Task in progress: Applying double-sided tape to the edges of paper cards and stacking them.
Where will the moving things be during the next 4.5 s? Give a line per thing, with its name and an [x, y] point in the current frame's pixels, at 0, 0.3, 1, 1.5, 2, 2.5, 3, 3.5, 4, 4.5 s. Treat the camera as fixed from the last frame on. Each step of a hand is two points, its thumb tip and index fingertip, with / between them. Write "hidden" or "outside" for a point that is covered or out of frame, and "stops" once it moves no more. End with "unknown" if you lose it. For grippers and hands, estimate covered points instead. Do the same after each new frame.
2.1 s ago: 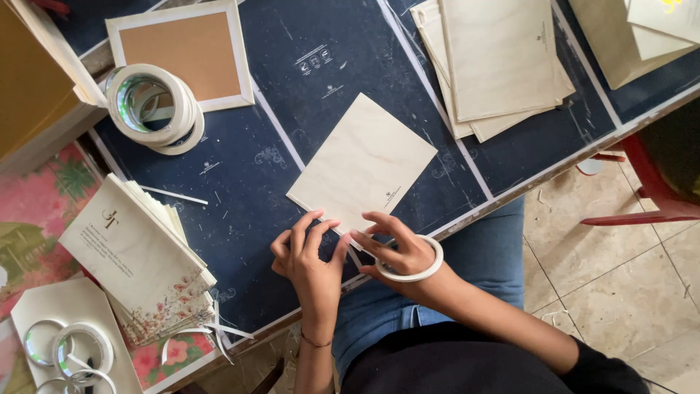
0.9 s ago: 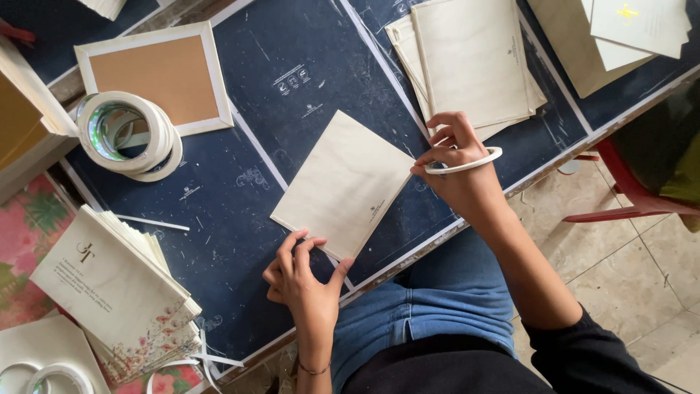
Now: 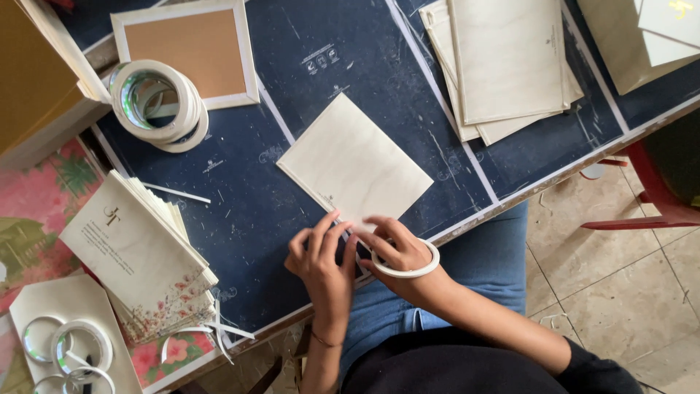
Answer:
thin white double-sided tape roll: [406, 257] [431, 256] [421, 232] [480, 178] [423, 241] [408, 254] [395, 233] [468, 152] [462, 144] [444, 200]
cream marbled paper card: [353, 170] [354, 169] [354, 169] [352, 169] [362, 169] [347, 171] [347, 172] [346, 173] [344, 172] [330, 179]
left hand: [356, 235]/[352, 225] [363, 240]/[349, 225] [372, 242]/[350, 225] [373, 245]/[349, 226] [323, 223]/[299, 207] [346, 244]/[325, 226] [354, 249]/[324, 228] [353, 249]/[326, 228] [352, 245]/[327, 230] [329, 230]/[300, 210]
right hand: [363, 259]/[358, 231] [384, 247]/[382, 238] [376, 225]/[384, 219] [432, 181]/[438, 178] [386, 240]/[392, 243] [361, 249]/[360, 239] [357, 236]/[363, 232] [416, 157]/[421, 153] [416, 149]/[423, 148] [404, 203]/[407, 200]

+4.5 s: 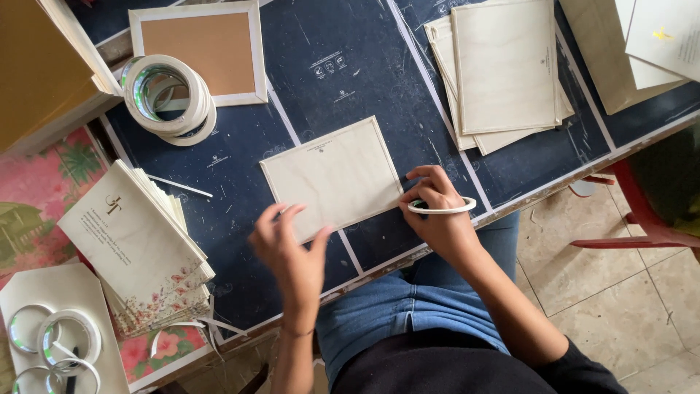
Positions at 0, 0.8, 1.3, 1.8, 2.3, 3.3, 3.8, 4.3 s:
thin white double-sided tape roll: [442, 206] [478, 258] [495, 267] [603, 149] [613, 182] [436, 251] [431, 255] [493, 211]
cream marbled paper card: [331, 181] [332, 181] [395, 235] [533, 46] [522, 59] stops
cream marbled paper card: [131, 239] [131, 239] [131, 239] [131, 239] [60, 234] [375, 188] stops
left hand: [328, 230]/[302, 208] [402, 201]/[378, 170] [442, 320]/[440, 248] [201, 217]/[123, 235] [82, 286]/[95, 290] [370, 255]/[365, 248] [380, 258]/[363, 249] [377, 262]/[362, 250]
right hand: [403, 207]/[406, 204] [426, 235]/[427, 234] [445, 259]/[451, 239] [557, 107]/[598, 89] [560, 139]/[609, 118] [389, 255]/[392, 258] [384, 254]/[388, 255] [445, 204]/[449, 205]

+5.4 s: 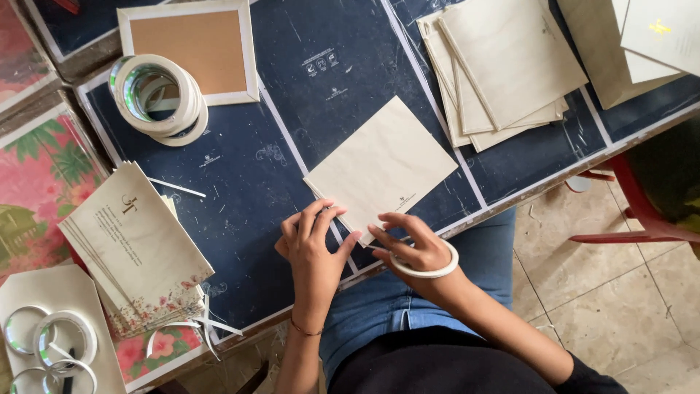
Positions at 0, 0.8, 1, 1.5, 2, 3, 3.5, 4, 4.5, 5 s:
thin white double-sided tape roll: [424, 258] [419, 233] [453, 210] [499, 169] [416, 248] [426, 230] [479, 167] [462, 183] [394, 258] [400, 232]
cream marbled paper card: [380, 172] [383, 169] [381, 171] [382, 171] [358, 171] [353, 176] [355, 175] [357, 165] stops
left hand: [359, 234]/[344, 214] [369, 236]/[344, 215] [371, 239]/[346, 216] [371, 241]/[347, 216] [357, 218]/[346, 211] [385, 244]/[347, 221] [382, 239]/[348, 221] [370, 238]/[339, 219] [341, 234]/[334, 224] [349, 246]/[333, 227]
right hand: [375, 248]/[370, 231] [373, 228]/[383, 228] [402, 211]/[408, 207] [451, 166]/[458, 165] [378, 233]/[385, 236] [385, 230]/[393, 226] [427, 174]/[434, 170] [433, 177]/[434, 177] [349, 265]/[341, 229] [358, 230]/[365, 228]

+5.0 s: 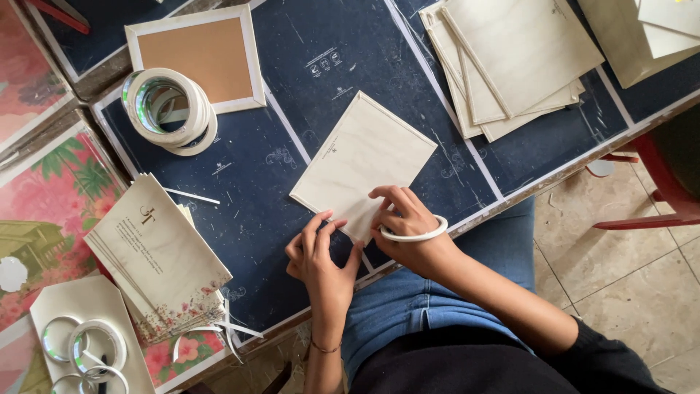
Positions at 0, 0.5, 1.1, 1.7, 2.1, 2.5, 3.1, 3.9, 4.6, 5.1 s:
thin white double-sided tape roll: [413, 229] [455, 181] [467, 154] [459, 219] [475, 235] [511, 266] [621, 159] [451, 239] [451, 230] [492, 187]
cream marbled paper card: [363, 167] [360, 169] [356, 169] [343, 183] [345, 183] [395, 221] [545, 47] [535, 55] stops
cream marbled paper card: [162, 248] [162, 248] [162, 248] [162, 248] [162, 248] [162, 248] [185, 229] [369, 170] stops
left hand: [363, 245]/[346, 227] [369, 236]/[347, 230] [353, 240]/[331, 231] [404, 213]/[390, 184] [413, 208]/[388, 184] [452, 284]/[436, 235] [211, 253]/[205, 248] [353, 224]/[344, 211] [378, 243]/[363, 236] [377, 244]/[364, 236]
right hand: [371, 228]/[378, 226] [402, 191]/[410, 179] [428, 161]/[431, 161] [418, 210]/[419, 205] [431, 214]/[434, 215] [455, 251]/[457, 241] [573, 112]/[604, 98] [394, 239]/[400, 234] [401, 220]/[409, 215] [440, 184]/[445, 182]

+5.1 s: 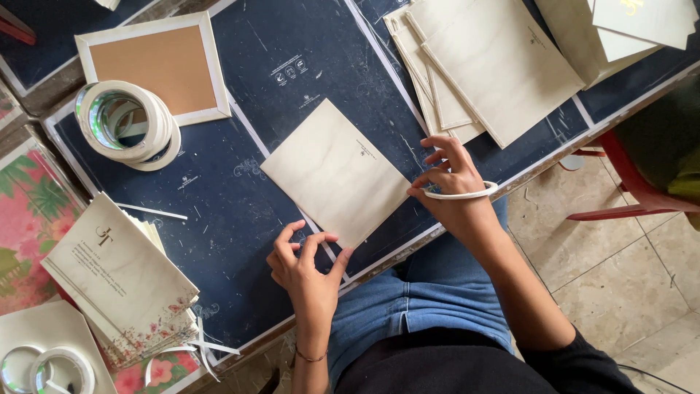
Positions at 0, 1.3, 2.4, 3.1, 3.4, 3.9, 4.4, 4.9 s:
thin white double-sided tape roll: [460, 190] [414, 250] [471, 136] [447, 200] [405, 262] [420, 259] [407, 235] [449, 191]
left hand: [351, 251]/[337, 245] [345, 246]/[327, 225] [355, 245]/[331, 227] [303, 226]/[279, 216] [356, 242]/[347, 235] [347, 248]/[332, 232] [358, 251]/[333, 232] [357, 251]/[333, 233]
right hand: [410, 189]/[415, 187] [360, 239]/[363, 236] [415, 141]/[421, 133] [423, 201]/[424, 199] [369, 248]/[371, 248] [369, 250]/[369, 245] [357, 238]/[370, 234] [399, 197]/[405, 191]

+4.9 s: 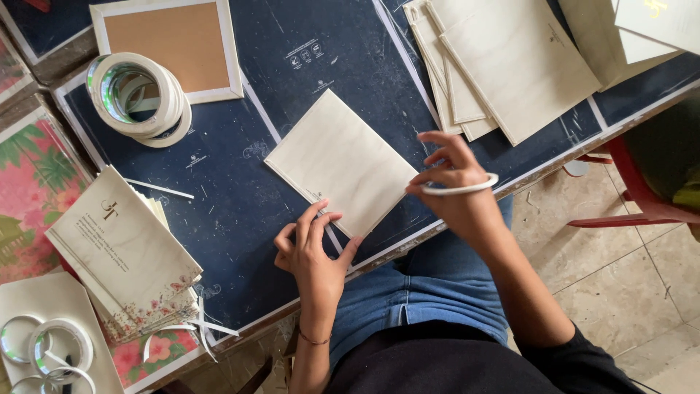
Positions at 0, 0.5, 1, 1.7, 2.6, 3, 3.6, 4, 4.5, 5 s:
thin white double-sided tape roll: [459, 184] [453, 186] [388, 255] [397, 230] [460, 134] [428, 202] [457, 202] [488, 258] [535, 230] [585, 191]
cream marbled paper card: [341, 166] [342, 163] [347, 165] [346, 166] [343, 167] [319, 174] [325, 176] [325, 179] [433, 168] [480, 85]
left hand: [361, 240]/[339, 220] [356, 239]/[329, 218] [338, 234]/[325, 219] [351, 245]/[322, 221] [355, 241]/[327, 223] [288, 241]/[263, 231] [393, 197]/[372, 169] [398, 195]/[366, 155] [238, 225]/[186, 212] [136, 304]/[152, 331]
right hand: [408, 187]/[414, 182] [414, 186]/[421, 181] [348, 248]/[338, 231] [353, 229]/[361, 226] [409, 143]/[415, 139] [393, 197]/[395, 196] [415, 189]/[418, 187] [439, 233]/[439, 236] [481, 209]/[513, 189] [531, 148]/[580, 125]

